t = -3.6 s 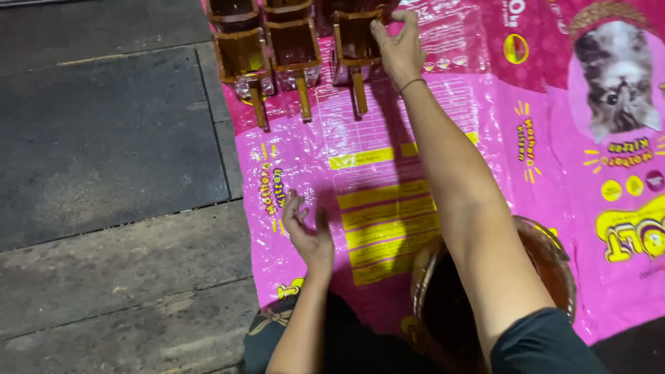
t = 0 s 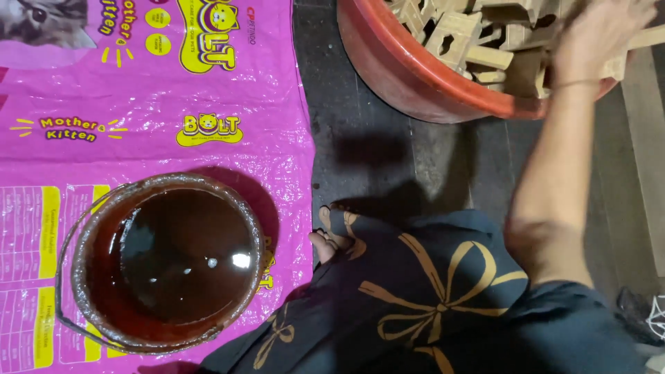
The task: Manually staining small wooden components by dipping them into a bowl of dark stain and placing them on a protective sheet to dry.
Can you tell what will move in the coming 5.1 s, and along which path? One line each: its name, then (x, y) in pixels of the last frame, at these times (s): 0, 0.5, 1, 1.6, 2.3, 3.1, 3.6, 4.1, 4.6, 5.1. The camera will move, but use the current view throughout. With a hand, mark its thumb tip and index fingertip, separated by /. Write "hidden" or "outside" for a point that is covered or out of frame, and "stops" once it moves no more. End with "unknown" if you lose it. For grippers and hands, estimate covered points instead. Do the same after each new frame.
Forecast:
small wooden box with peg handle: (615, 50) (465, 72) (247, 104) (161, 266) (161, 265) (143, 285) (129, 278) (168, 250) (161, 262) (113, 310)

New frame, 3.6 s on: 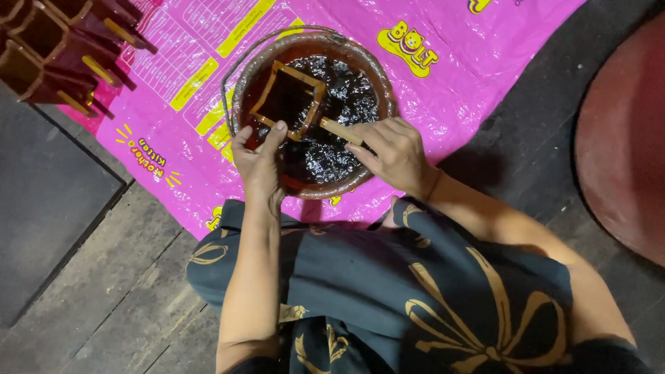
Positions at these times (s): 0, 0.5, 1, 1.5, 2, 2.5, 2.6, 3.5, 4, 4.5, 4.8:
small wooden box with peg handle: (288, 101) (316, 108) (319, 110) (299, 106) (318, 123) (314, 122) (313, 123) (318, 118) stops
left hand: (284, 124)/(252, 131) (306, 125)/(267, 126) (304, 130)/(263, 131) (286, 145)/(228, 152) (317, 169)/(265, 152) (314, 168)/(267, 146) (311, 163)/(267, 141) (315, 158)/(269, 133) (322, 174)/(274, 145) (322, 168)/(273, 141) (320, 160)/(276, 133)
right hand: (348, 142)/(349, 132) (380, 110)/(383, 95) (351, 109)/(356, 78) (329, 88)/(337, 44) (347, 124)/(367, 93) (345, 125)/(369, 93) (343, 117)/(365, 90) (354, 110)/(375, 86) (362, 125)/(391, 95) (360, 118)/(387, 92) (360, 109)/(383, 82)

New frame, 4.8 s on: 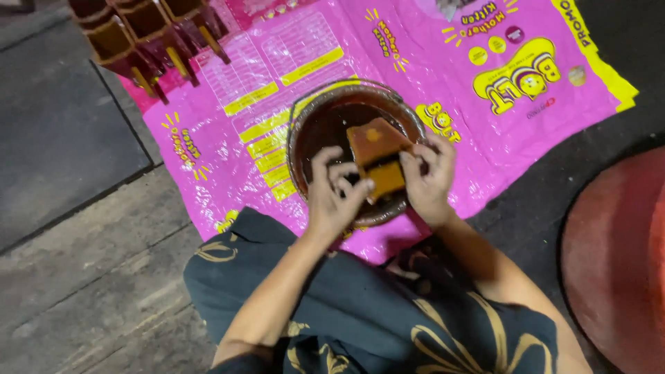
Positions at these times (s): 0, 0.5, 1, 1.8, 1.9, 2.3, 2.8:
small wooden box with peg handle: (380, 156) (386, 151) (384, 154) (353, 111) (317, 60) outside outside
left hand: (372, 188)/(340, 156) (374, 199)/(341, 166) (373, 193)/(337, 155) (274, 158)/(236, 136) (246, 160)/(213, 143) (206, 148)/(187, 146) (207, 140)/(190, 140)
right hand: (410, 157)/(437, 141) (418, 166)/(449, 148) (415, 163)/(446, 145) (407, 83)/(427, 52) (374, 26)/outside outside outside

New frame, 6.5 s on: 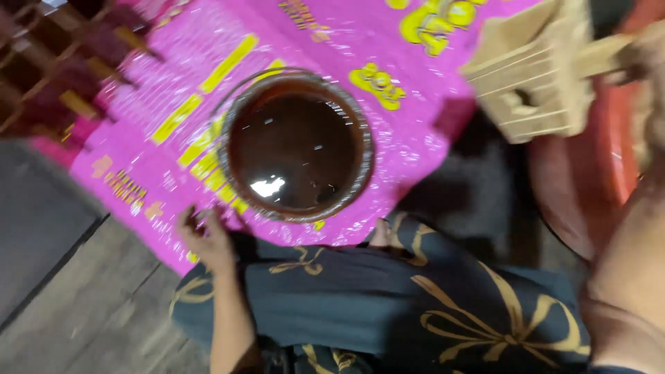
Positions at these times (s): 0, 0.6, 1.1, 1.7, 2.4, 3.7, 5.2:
small wooden box with peg handle: (532, 73) (291, 146) (288, 148) (293, 154) (289, 135) (307, 140) (290, 154)
left hand: (209, 211)/(192, 208) (224, 214)/(209, 211) (225, 218)/(208, 216) (229, 207)/(208, 202) (264, 153)/(242, 160) (294, 160)/(249, 161) (284, 187)/(236, 168)
right hand: (593, 56)/(631, 2) (315, 143)/(313, 125) (301, 149)/(297, 138) (305, 150)/(305, 138) (328, 165)/(336, 157) (331, 135)/(341, 108) (316, 147)/(331, 130)

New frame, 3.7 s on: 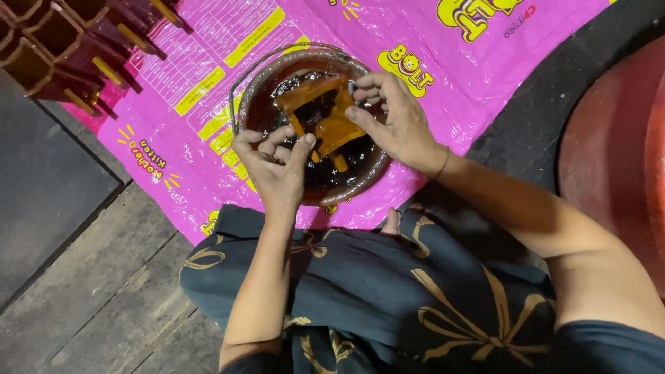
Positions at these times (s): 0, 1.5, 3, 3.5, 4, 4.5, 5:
small wooden box with peg handle: (322, 116) (303, 129) (318, 117) (312, 118) (315, 111) (312, 122) (314, 109)
left hand: (308, 137)/(262, 134) (295, 163)/(249, 140) (316, 176)/(264, 149) (306, 156)/(266, 137) (311, 161)/(267, 145) (301, 155)/(259, 138) (302, 153)/(255, 130)
right hand: (347, 112)/(359, 84) (331, 124)/(348, 107) (350, 141)/(370, 116) (338, 123)/(360, 101) (343, 130)/(359, 107) (341, 124)/(362, 104) (344, 118)/(364, 97)

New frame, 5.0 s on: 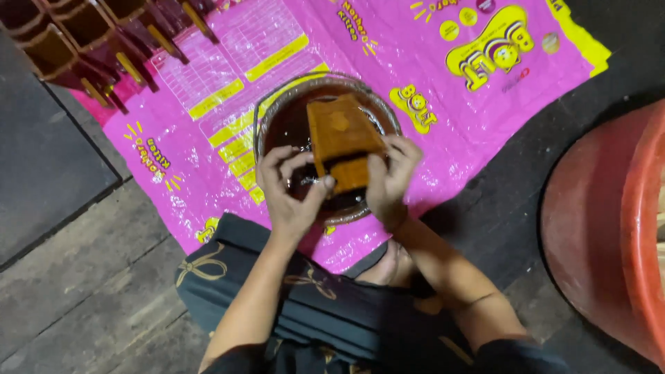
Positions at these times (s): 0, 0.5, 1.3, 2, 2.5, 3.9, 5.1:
small wooden box with peg handle: (345, 140) (336, 145) (347, 171) (349, 146) (362, 149) (355, 140) (346, 149)
left hand: (330, 179)/(289, 152) (333, 169)/(298, 145) (347, 172)/(339, 123) (343, 167)/(298, 144) (340, 169)/(284, 139) (342, 187)/(303, 163) (335, 183)/(300, 160)
right hand: (369, 151)/(390, 136) (375, 144)/(385, 122) (361, 150)/(331, 122) (362, 135)/(396, 106) (388, 139)/(415, 101) (383, 165)/(407, 140) (373, 167)/(388, 137)

